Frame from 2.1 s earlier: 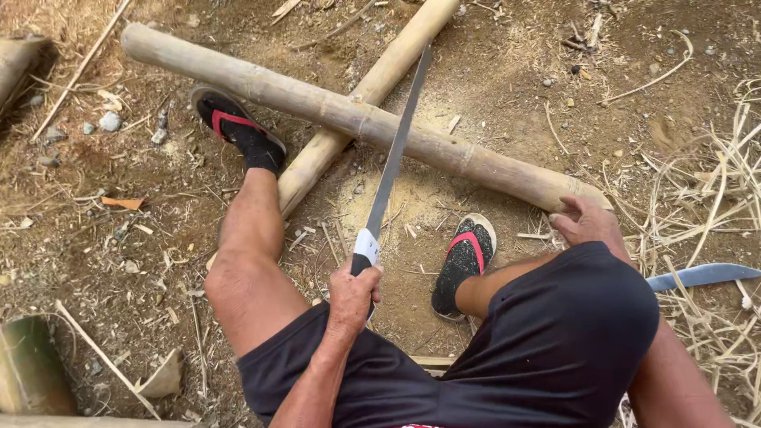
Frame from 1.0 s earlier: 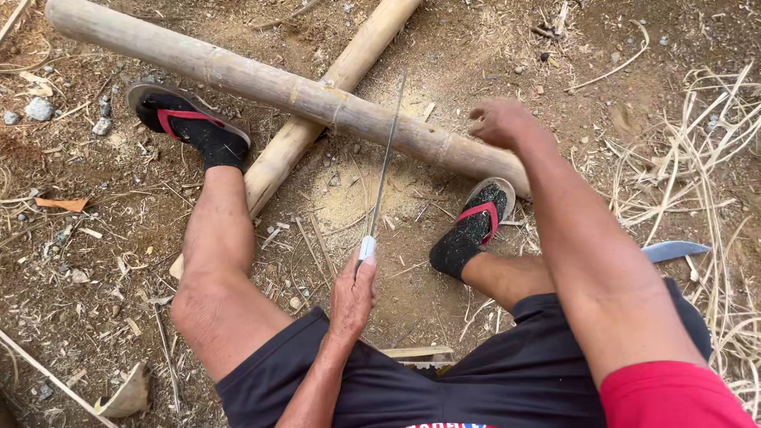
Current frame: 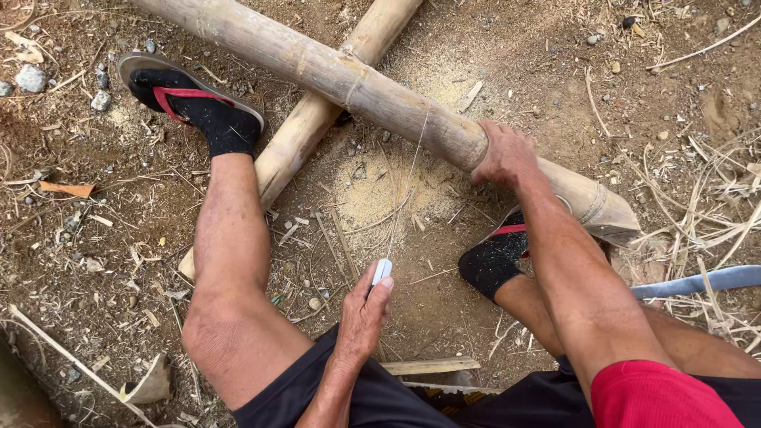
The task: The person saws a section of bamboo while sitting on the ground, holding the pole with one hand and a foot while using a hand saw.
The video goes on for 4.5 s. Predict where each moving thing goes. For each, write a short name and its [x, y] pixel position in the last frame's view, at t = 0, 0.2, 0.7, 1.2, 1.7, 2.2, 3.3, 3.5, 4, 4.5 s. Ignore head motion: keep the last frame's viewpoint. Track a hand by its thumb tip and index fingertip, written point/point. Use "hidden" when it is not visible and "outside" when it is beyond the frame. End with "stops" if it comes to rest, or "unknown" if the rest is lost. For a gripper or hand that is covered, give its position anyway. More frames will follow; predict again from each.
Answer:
hand saw with white and black handle: [402, 204] [403, 203] [404, 210] [389, 205] [392, 201] [398, 192] [426, 159] [429, 164] [420, 194] [449, 115]
long grey bamboo pole with slanted end: [354, 86] [359, 78] [344, 79] [321, 89] [336, 76] [337, 72] [354, 81] stops
left hand: [387, 279]/[373, 262] [388, 276]/[374, 257] [385, 278]/[381, 259] [377, 279]/[370, 254] [373, 268]/[361, 250] [377, 251]/[368, 240] [395, 256]/[379, 238] [396, 256]/[382, 242] [382, 302]/[368, 279] [421, 197]/[406, 184]
right hand: [471, 182]/[481, 123] [472, 184]/[483, 124] [461, 181]/[479, 127] [464, 184]/[483, 134] [444, 124]/[463, 111] [440, 116]/[449, 132] [450, 122]/[463, 117] stops

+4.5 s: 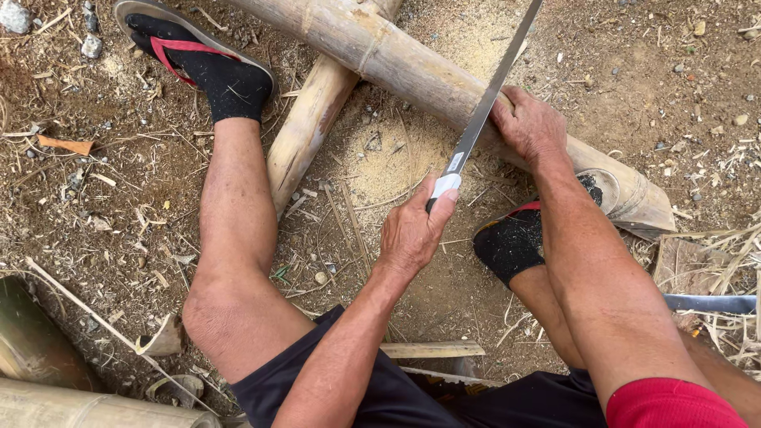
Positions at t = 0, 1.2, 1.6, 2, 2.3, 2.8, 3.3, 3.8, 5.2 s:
hand saw with white and black handle: [490, 95] [496, 87] [453, 168] [499, 93] [486, 131] [483, 107] [447, 191] [472, 162] [460, 182]
left hand: [448, 196]/[431, 173] [454, 182]/[439, 163] [405, 280]/[393, 250] [453, 178]/[443, 161] [445, 222]/[421, 201] [444, 194]/[426, 178] [420, 281]/[398, 252] [442, 242]/[418, 215] [426, 280]/[405, 245]
right hand: [490, 96]/[504, 93] [493, 93]/[505, 91] [490, 99]/[500, 97] [563, 99]/[586, 84] [574, 142]/[598, 95] [523, 180]/[560, 125] stops

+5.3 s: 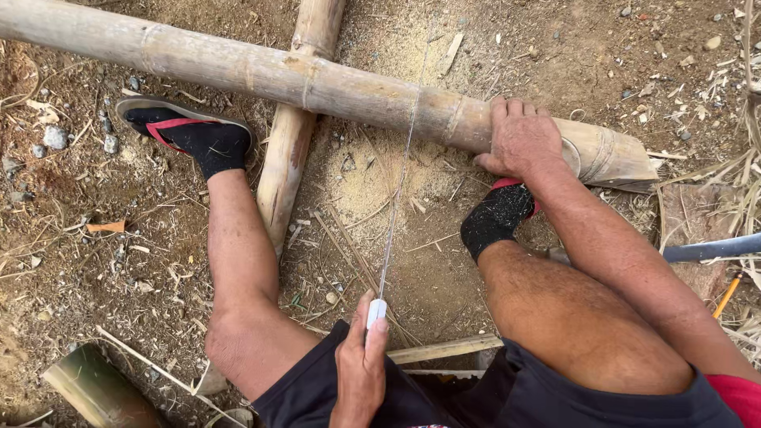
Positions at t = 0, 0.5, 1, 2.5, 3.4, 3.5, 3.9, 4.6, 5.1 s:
hand saw with white and black handle: [395, 214] [412, 139] [422, 79] [394, 203] [420, 103] [423, 87] [388, 218] [393, 215] [407, 152]
left hand: [381, 316]/[366, 285] [392, 223]/[381, 201] [406, 158]/[393, 148] [374, 292]/[364, 267] [403, 181]/[391, 167] [402, 175]/[393, 162] [366, 312]/[356, 287] [372, 303]/[361, 280] [382, 247]/[377, 228]

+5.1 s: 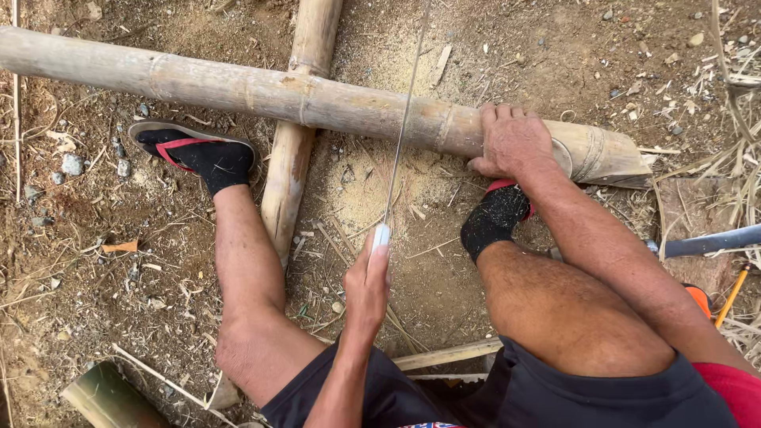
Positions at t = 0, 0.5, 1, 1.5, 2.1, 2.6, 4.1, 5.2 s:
hand saw with white and black handle: [397, 157] [408, 100] [393, 189] [386, 176] [322, 163] [351, 167] [407, 107] [380, 214]
left hand: [377, 249]/[373, 231] [392, 180]/[386, 168] [376, 274]/[364, 256] [363, 288]/[377, 286] [355, 282]/[350, 280] [350, 288]/[348, 270] [392, 177]/[382, 163] [359, 315]/[354, 294]
right hand: [469, 167]/[495, 110] [471, 165]/[495, 106] [469, 163]/[494, 102] [466, 165]/[490, 111] [421, 111]/[444, 53] [431, 159]/[440, 115] [454, 165]/[469, 106] [454, 159]/[469, 103]

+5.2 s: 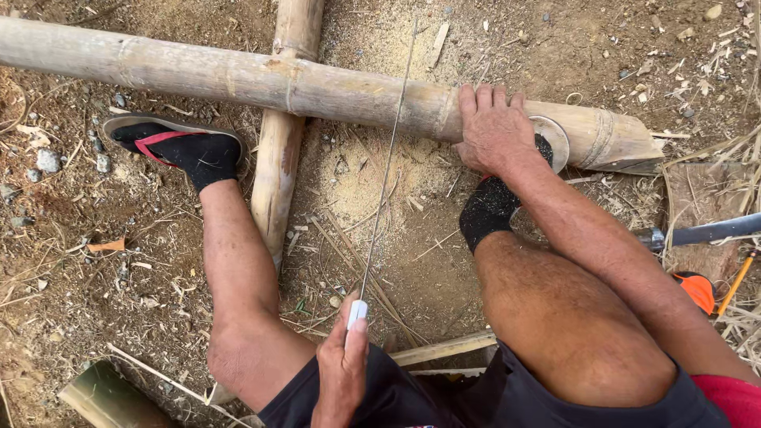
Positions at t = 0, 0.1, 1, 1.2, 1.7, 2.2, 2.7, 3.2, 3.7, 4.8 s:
hand saw with white and black handle: [379, 212] [389, 173] [405, 80] [402, 112] [405, 97] [405, 83] [398, 139] [406, 77] [378, 235] [406, 75]
left hand: [361, 320]/[354, 296] [374, 266]/[363, 247] [387, 160]/[381, 152] [383, 208]/[371, 192] [394, 174]/[382, 157] [395, 158]/[385, 140] [379, 227]/[371, 211] [390, 149]/[396, 150] [361, 331]/[357, 309] [394, 153]/[389, 145]

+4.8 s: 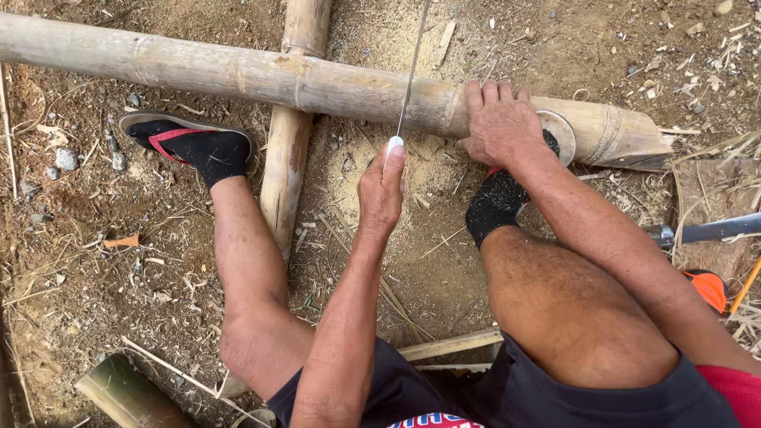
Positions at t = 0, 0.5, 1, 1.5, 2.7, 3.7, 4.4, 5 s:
hand saw with white and black handle: [411, 74] [388, 214] [397, 139] [408, 83] [396, 137] [384, 214] [382, 227] [399, 139]
left hand: [399, 150]/[394, 143] [373, 301]/[363, 281] [381, 219]/[374, 202] [398, 161]/[394, 151] [381, 230]/[370, 209] [365, 321]/[356, 296] [363, 336]/[358, 306] [381, 237]/[370, 217]

